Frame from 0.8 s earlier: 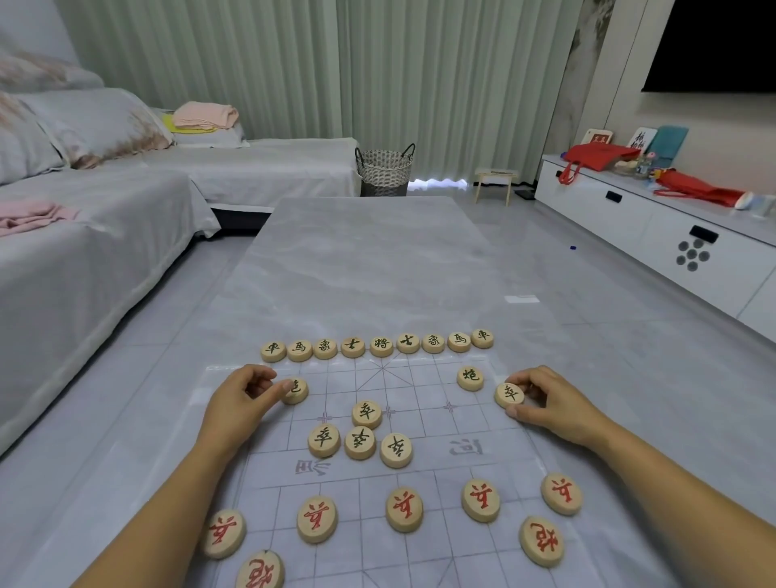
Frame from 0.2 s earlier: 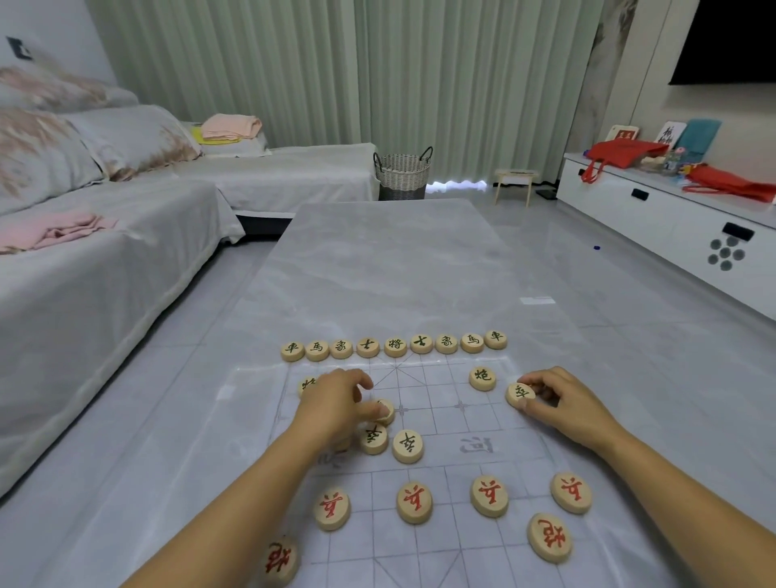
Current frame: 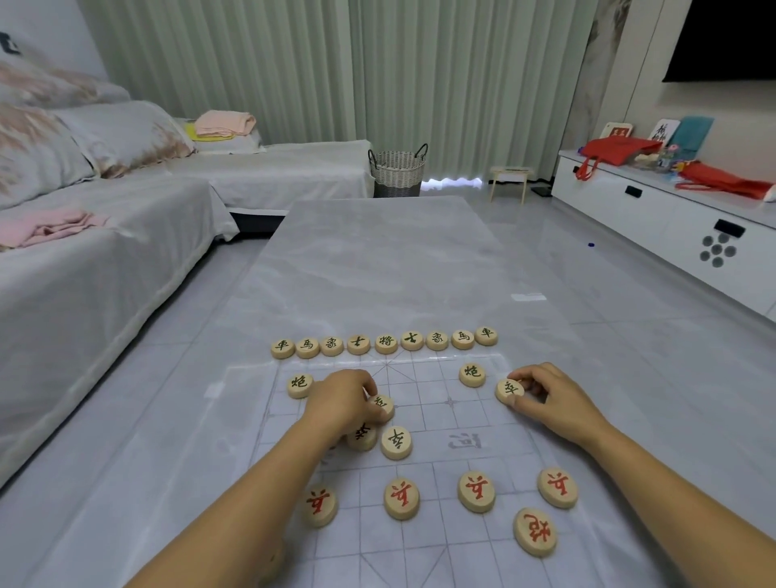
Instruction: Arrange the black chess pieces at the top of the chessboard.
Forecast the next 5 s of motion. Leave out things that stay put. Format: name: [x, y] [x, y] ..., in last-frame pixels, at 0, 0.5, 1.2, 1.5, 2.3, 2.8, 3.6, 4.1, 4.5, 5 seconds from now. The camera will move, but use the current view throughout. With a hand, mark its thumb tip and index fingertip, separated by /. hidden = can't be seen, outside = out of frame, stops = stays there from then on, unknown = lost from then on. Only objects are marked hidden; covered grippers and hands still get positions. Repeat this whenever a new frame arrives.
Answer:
round wooden black soldier piece (卒): [381, 406] [453, 399] stops
round wooden black soldier piece (卒): [328, 435] [328, 435] [326, 435] [325, 435] [230, 455] stops
round wooden black soldier piece (卒): [361, 435] [361, 435] [361, 435] [361, 435] [265, 445] [268, 442] [270, 439] [323, 416] stops
round wooden black soldier piece (卒): [396, 443] [396, 443] [396, 443] [396, 443] [393, 430] [392, 414] [393, 401] stops
left hand: [390, 406]/[378, 386] [458, 397]/[447, 377] [428, 385]/[418, 363] [348, 422]/[346, 393] [279, 456]/[285, 425] [274, 452]/[279, 415] [277, 451]/[278, 416] [317, 422]/[329, 386] [332, 416]/[326, 392] [331, 410]/[313, 395]
right hand: [507, 398]/[507, 381] [507, 398]/[507, 382] [507, 397]/[509, 380] [509, 392]/[511, 375] [379, 446]/[374, 415] [374, 414]/[391, 395] [390, 408]/[397, 389] stops

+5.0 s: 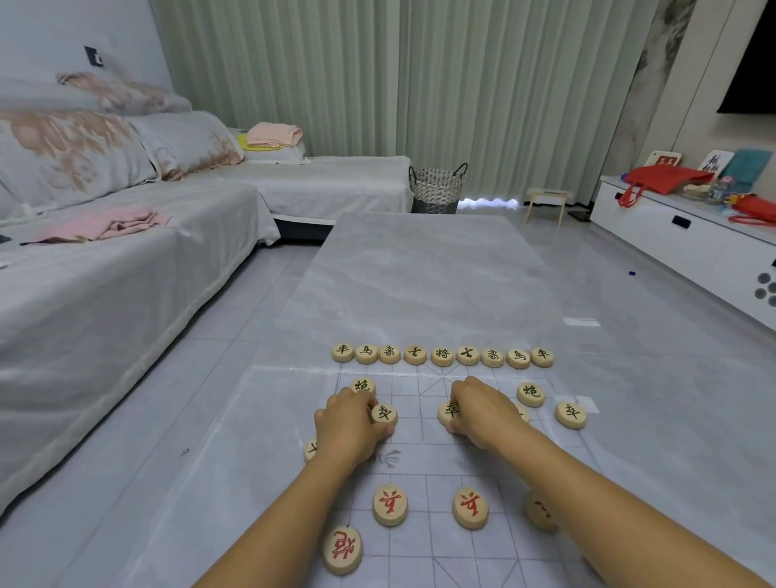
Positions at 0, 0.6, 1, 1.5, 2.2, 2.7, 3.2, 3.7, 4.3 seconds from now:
round wooden black soldier piece (卒): [312, 451] [312, 451] [312, 451] [318, 434] [327, 409] [328, 409] [327, 409] hidden hidden
left hand: [393, 415]/[375, 399] [391, 418]/[383, 387] [305, 457]/[303, 429] [335, 442]/[325, 420] [344, 408]/[323, 399] [348, 408]/[323, 396] [347, 409]/[326, 391] [402, 405]/[390, 389] [396, 400]/[385, 379]

